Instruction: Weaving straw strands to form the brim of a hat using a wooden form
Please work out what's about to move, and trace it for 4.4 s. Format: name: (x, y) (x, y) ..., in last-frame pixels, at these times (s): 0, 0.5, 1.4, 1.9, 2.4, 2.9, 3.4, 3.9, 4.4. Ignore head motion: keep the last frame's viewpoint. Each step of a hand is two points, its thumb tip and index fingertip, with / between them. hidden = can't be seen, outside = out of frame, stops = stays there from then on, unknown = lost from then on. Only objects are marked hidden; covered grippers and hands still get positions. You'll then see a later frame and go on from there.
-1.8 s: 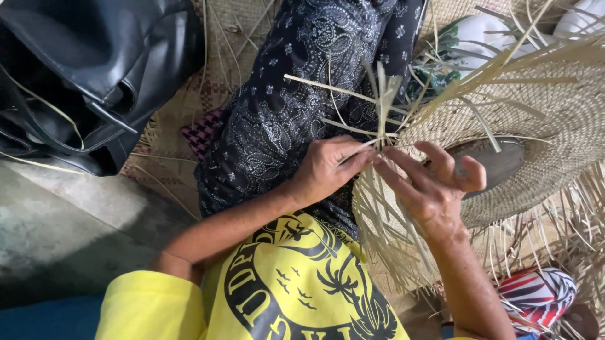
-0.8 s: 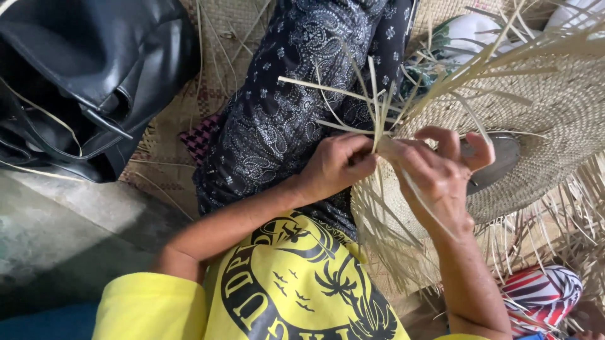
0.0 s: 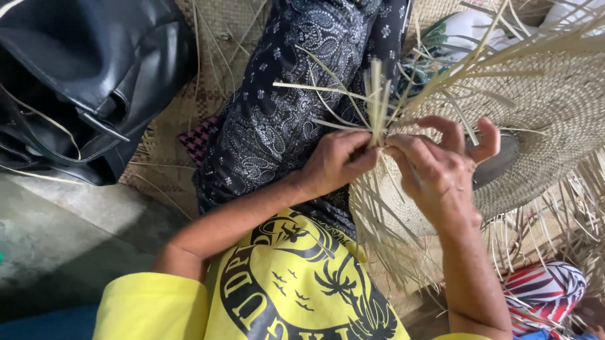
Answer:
left hand: (373, 155)/(371, 156) (381, 153)/(386, 146) (387, 149)/(378, 162) (394, 153)/(389, 153) (391, 151)/(389, 150) (364, 159)/(359, 158) (356, 155)/(363, 152) (357, 153)/(365, 149) (349, 155)/(362, 152)
right hand: (387, 133)/(388, 137) (392, 138)/(382, 144) (398, 181)/(389, 170) (408, 157)/(404, 146) (410, 174)/(411, 177) (444, 191)/(443, 192) (396, 153)/(392, 146) (394, 165)/(405, 159) (370, 152)/(368, 149)

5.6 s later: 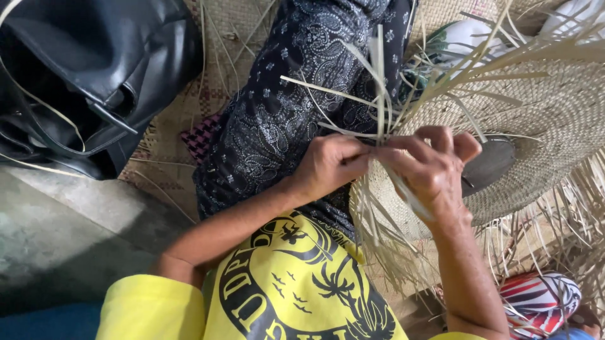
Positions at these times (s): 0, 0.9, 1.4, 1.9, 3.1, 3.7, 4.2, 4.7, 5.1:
left hand: (366, 159)/(368, 163) (375, 159)/(375, 160) (381, 152)/(384, 149) (380, 155)/(382, 147) (382, 153)/(385, 152) (385, 151)/(390, 150) (387, 154)/(388, 143) (390, 153)/(387, 148) (365, 153)/(362, 150)
right hand: (379, 151)/(377, 150) (394, 141)/(385, 143) (395, 157)/(383, 157) (393, 142)/(393, 137) (396, 97)/(361, 108) (406, 141)/(399, 144) (396, 141)/(384, 137) (404, 192)/(404, 183) (347, 277)/(343, 260)

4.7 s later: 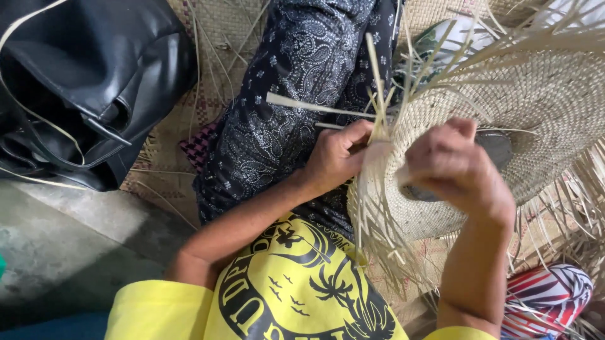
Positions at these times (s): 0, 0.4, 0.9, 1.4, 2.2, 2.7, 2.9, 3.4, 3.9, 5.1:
left hand: (384, 150)/(381, 145) (359, 151)/(355, 149) (352, 150)/(356, 143) (349, 145)/(355, 143) (366, 157)/(365, 149) (365, 151)/(369, 147) (364, 153)/(368, 149) (367, 149)/(370, 146) (376, 155)/(372, 153) (376, 151)/(373, 154)
right hand: (398, 188)/(396, 178) (344, 275)/(339, 257) (378, 154)/(371, 145) (367, 145)/(365, 145) (379, 137)/(374, 142) (382, 157)/(378, 165) (381, 143)/(372, 143) (389, 152)/(380, 152) (385, 149)/(385, 152) (404, 155)/(396, 163)

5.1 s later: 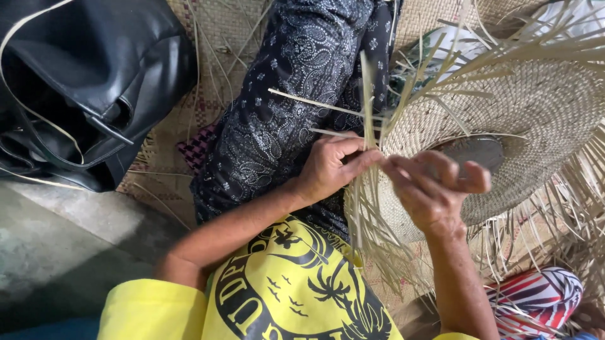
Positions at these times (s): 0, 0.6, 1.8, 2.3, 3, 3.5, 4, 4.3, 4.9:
partly woven straw hat on wooden form: (472, 150) (474, 151) (471, 152) (470, 148) (474, 153) (476, 152) (475, 161) (482, 159) (474, 169)
left hand: (375, 154)/(372, 157) (378, 160)/(378, 151) (382, 151)/(374, 136) (355, 154)/(350, 151) (351, 156)/(364, 149) (359, 160)/(363, 158) (363, 164)/(360, 160) (369, 161)/(369, 160) (373, 160)/(348, 172)
right hand: (402, 158)/(394, 166) (384, 157)/(380, 145) (386, 155)/(388, 155) (441, 242)/(443, 227) (371, 146)/(374, 147) (380, 152)/(374, 151) (383, 145)/(370, 145) (376, 157)/(372, 152) (373, 162)/(376, 163)

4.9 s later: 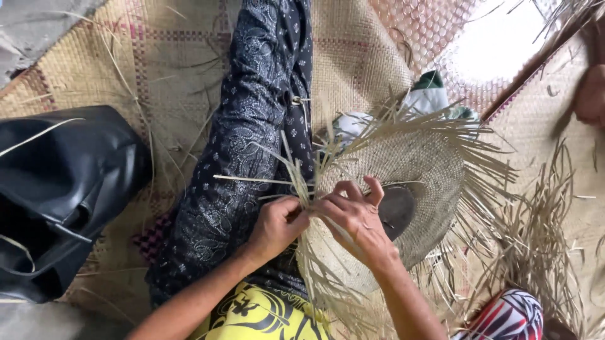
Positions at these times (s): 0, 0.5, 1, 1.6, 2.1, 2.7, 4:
partly woven straw hat on wooden form: (388, 203) (386, 193) (386, 192) (386, 193) (386, 193) (384, 191) (379, 189)
left hand: (316, 210)/(299, 223) (316, 207)/(311, 206) (316, 196)/(314, 204) (319, 203)/(315, 201) (322, 201)/(320, 201) (302, 209)/(304, 203) (302, 205)/(304, 202)
right hand: (315, 211)/(317, 211) (324, 192)/(321, 198) (331, 209)/(319, 208) (322, 192)/(318, 192) (350, 208)/(349, 203) (363, 195)/(365, 187) (307, 200)/(307, 195)

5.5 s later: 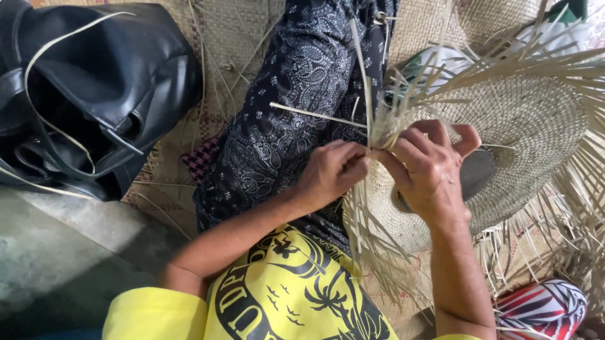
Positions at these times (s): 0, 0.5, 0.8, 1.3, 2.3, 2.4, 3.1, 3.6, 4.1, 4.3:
left hand: (364, 162)/(365, 162) (362, 159)/(366, 158) (369, 160)/(367, 161) (372, 158)/(371, 157) (371, 145)/(354, 167) (373, 142)/(355, 168) (379, 154)/(378, 145) (379, 153)/(372, 145) (355, 155)/(357, 154) (352, 160)/(356, 156)
right hand: (371, 151)/(384, 157) (383, 162)/(372, 162) (374, 154)/(375, 150) (387, 136)/(387, 143) (380, 182)/(375, 185) (377, 193)/(373, 195) (382, 147)/(381, 142) (310, 250)/(305, 243) (406, 162)/(401, 150) (369, 158)/(367, 155)

